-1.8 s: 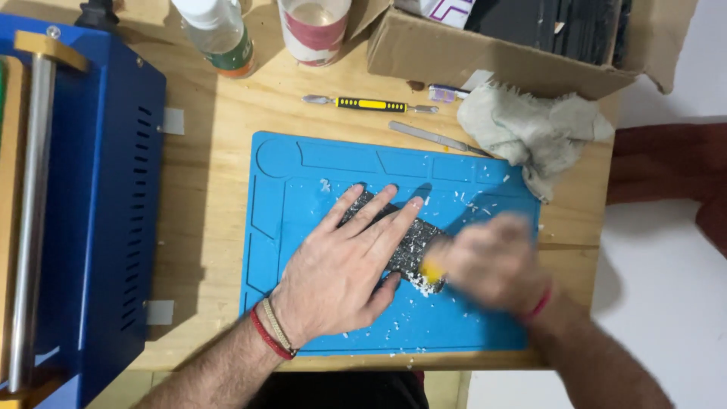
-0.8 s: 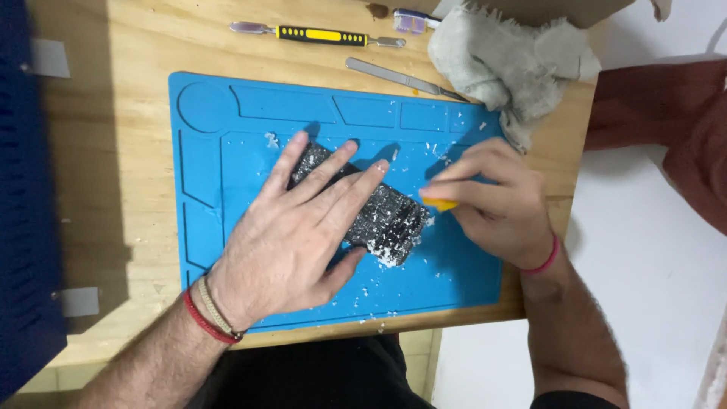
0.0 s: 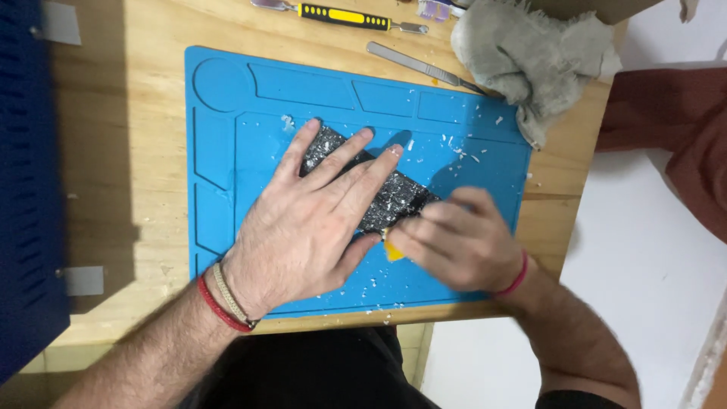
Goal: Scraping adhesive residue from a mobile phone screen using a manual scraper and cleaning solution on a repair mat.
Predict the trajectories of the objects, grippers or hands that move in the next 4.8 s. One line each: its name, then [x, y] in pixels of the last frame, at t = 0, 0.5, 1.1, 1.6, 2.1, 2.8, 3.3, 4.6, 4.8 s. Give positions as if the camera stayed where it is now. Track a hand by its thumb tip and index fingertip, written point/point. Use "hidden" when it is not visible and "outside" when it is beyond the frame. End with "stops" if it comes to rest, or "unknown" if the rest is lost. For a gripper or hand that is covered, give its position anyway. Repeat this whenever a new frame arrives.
yellow plastic scraper: [394, 249] [395, 244] [399, 247] [396, 250] [398, 247] [406, 245] [403, 230] [421, 209] [414, 218]
left hand: [378, 237]/[397, 150] [378, 238]/[393, 153] [358, 239]/[389, 158] [362, 240]/[390, 157] stops
right hand: [399, 235]/[393, 236] [401, 238]/[395, 233] [400, 233]/[407, 236] [394, 235]/[400, 239] [398, 228]/[400, 239] [407, 228]/[407, 233] [413, 220]/[404, 218] [424, 185]/[427, 196] [410, 208]/[413, 216]

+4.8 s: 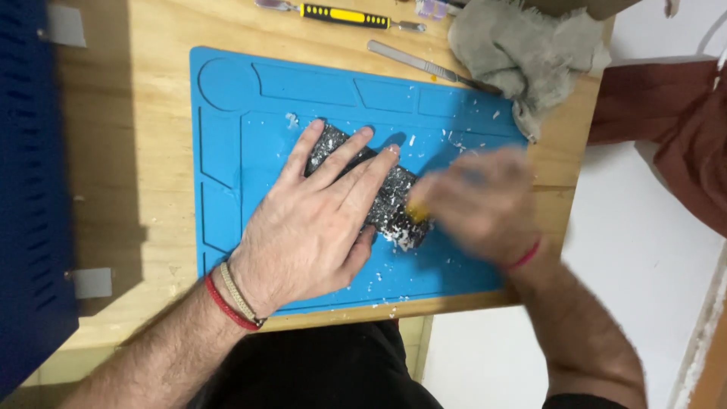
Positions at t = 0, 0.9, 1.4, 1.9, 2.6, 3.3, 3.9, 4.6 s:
black phone screen with adhesive residue: [370, 184] [370, 184] [369, 186] [370, 186] [370, 186] [367, 185] [391, 218] [358, 209]
yellow plastic scraper: [417, 211] [412, 213] [410, 209] [411, 207] [421, 199] [406, 209] [459, 194] [406, 208]
left hand: [369, 232]/[392, 151] [365, 233]/[392, 150] [367, 232]/[392, 151] [368, 232]/[393, 153] [356, 229]/[385, 151] [354, 235]/[387, 149] [395, 258]/[382, 183] [345, 237]/[372, 152]
right hand: [413, 201]/[415, 210] [414, 196]/[417, 203] [408, 196]/[420, 194] [419, 191]/[421, 193] [422, 170]/[424, 182] [412, 189]/[413, 197] [479, 178]/[448, 186] [412, 190]/[410, 199]

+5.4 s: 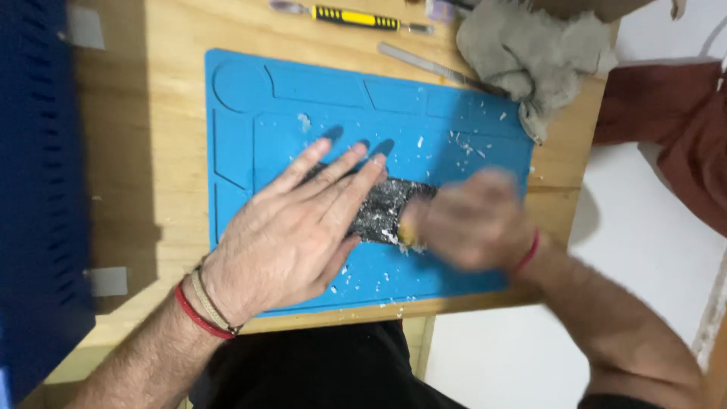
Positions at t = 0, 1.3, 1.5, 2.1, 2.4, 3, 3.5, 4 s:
black phone screen with adhesive residue: [370, 207] [368, 208] [368, 208] [369, 208] [373, 208] [385, 201] [397, 211] [405, 214]
yellow plastic scraper: [407, 232] [390, 256] [395, 240] [396, 243] [496, 197] [460, 221] [435, 189] [404, 213]
left hand: [357, 237]/[379, 161] [355, 237]/[379, 166] [356, 239]/[378, 166] [357, 238]/[380, 167] [367, 249]/[381, 156] [369, 229]/[402, 153] [413, 276]/[376, 195] [388, 282]/[382, 241]
right hand: [414, 215]/[417, 218] [382, 238]/[396, 240] [398, 226]/[410, 230] [404, 232]/[407, 230] [486, 183]/[482, 187] [462, 207]/[448, 213] [444, 167]/[430, 178] [418, 189]/[402, 210]

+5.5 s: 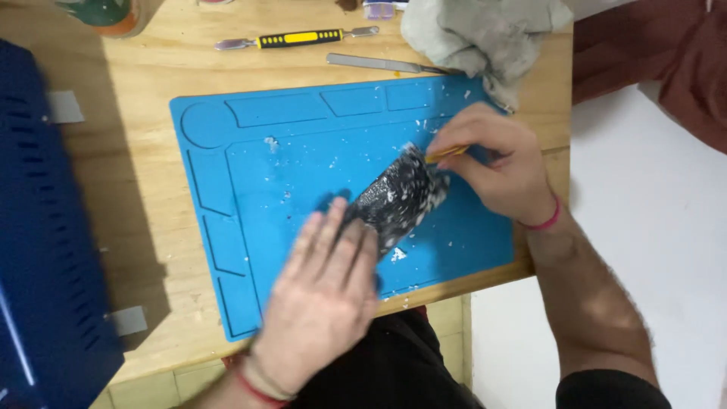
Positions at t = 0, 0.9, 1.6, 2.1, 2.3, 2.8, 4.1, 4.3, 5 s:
black phone screen with adhesive residue: [384, 209] [346, 183] [346, 183] [346, 183] [340, 186] [341, 187] [339, 188] [335, 194] [336, 196]
yellow plastic scraper: [448, 153] [400, 194] [392, 201] [393, 191] [385, 174] [373, 188] [364, 189] [370, 175] [353, 215]
left hand: [378, 278]/[376, 230] [362, 211]/[378, 195] [371, 205]/[336, 166] [374, 208]/[367, 195] [365, 229]/[339, 157] [346, 224]/[340, 159] [336, 224]/[339, 159] [340, 230]/[335, 163] [341, 232]/[334, 168]
right hand: [432, 154]/[430, 153] [380, 213]/[384, 191] [389, 201]/[393, 172] [391, 189]/[397, 184] [397, 168]/[394, 170] [386, 159]/[387, 176] [373, 183]/[374, 192] [384, 140]/[388, 157] [376, 196]/[375, 195]

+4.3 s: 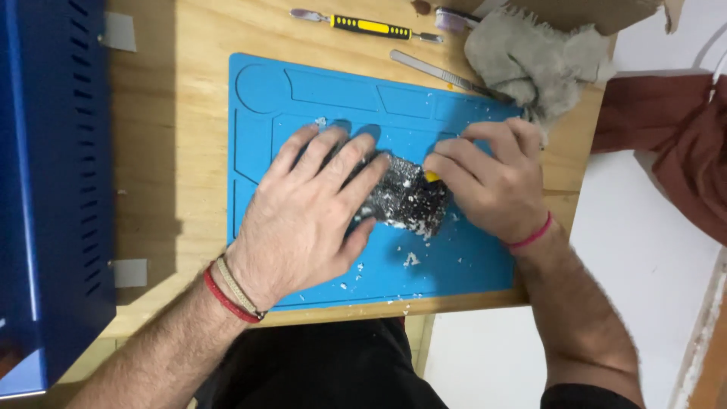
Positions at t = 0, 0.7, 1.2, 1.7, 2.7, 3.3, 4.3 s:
black phone screen with adhesive residue: [378, 189] [379, 190] [379, 192] [387, 194] [388, 184] stops
yellow plastic scraper: [432, 176] [406, 212] [411, 201] [313, 103] stops
yellow and black metal spudger: [371, 27] [371, 27] [371, 27] [368, 29] [469, 173] [503, 136] [507, 131]
left hand: [373, 224]/[386, 157] [374, 227]/[384, 163] [377, 229]/[386, 163] [376, 229]/[387, 167] [384, 217]/[403, 158] stops
right hand: [436, 147]/[432, 163] [415, 199]/[410, 198] [428, 178]/[401, 199] [393, 33]/[374, 12] [417, 187]/[434, 178] [454, 148]/[470, 144] [457, 141]/[467, 139]

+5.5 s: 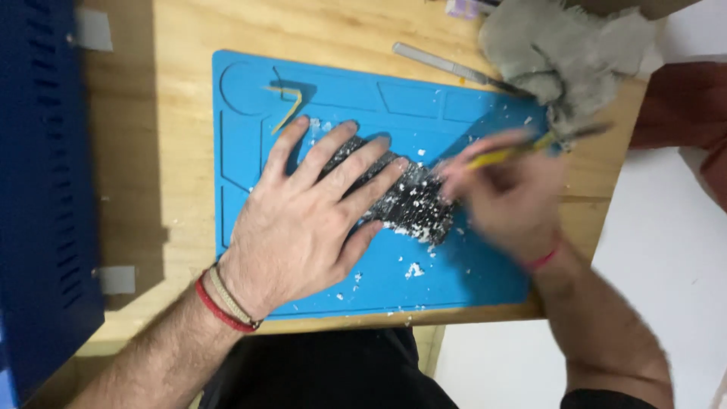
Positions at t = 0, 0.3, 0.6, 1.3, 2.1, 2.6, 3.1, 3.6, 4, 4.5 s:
yellow and black metal spudger: [511, 150] [558, 129] [513, 148] [499, 165] [517, 146] [538, 143] [496, 170] [507, 158] [516, 152] [516, 146]
left hand: [381, 227]/[401, 162] [383, 229]/[404, 164] [368, 229]/[392, 160] [367, 226]/[389, 158] [367, 227]/[389, 160] [366, 230]/[392, 162] [365, 230]/[390, 160] [368, 230]/[388, 161] stops
right hand: [453, 166]/[463, 159] [499, 127]/[514, 128] [454, 158]/[469, 153] [436, 181]/[450, 172] [460, 151]/[479, 149] [476, 147]/[489, 146] [436, 183]/[455, 171] [444, 166]/[463, 163] [451, 161]/[469, 156] [448, 157]/[453, 164]

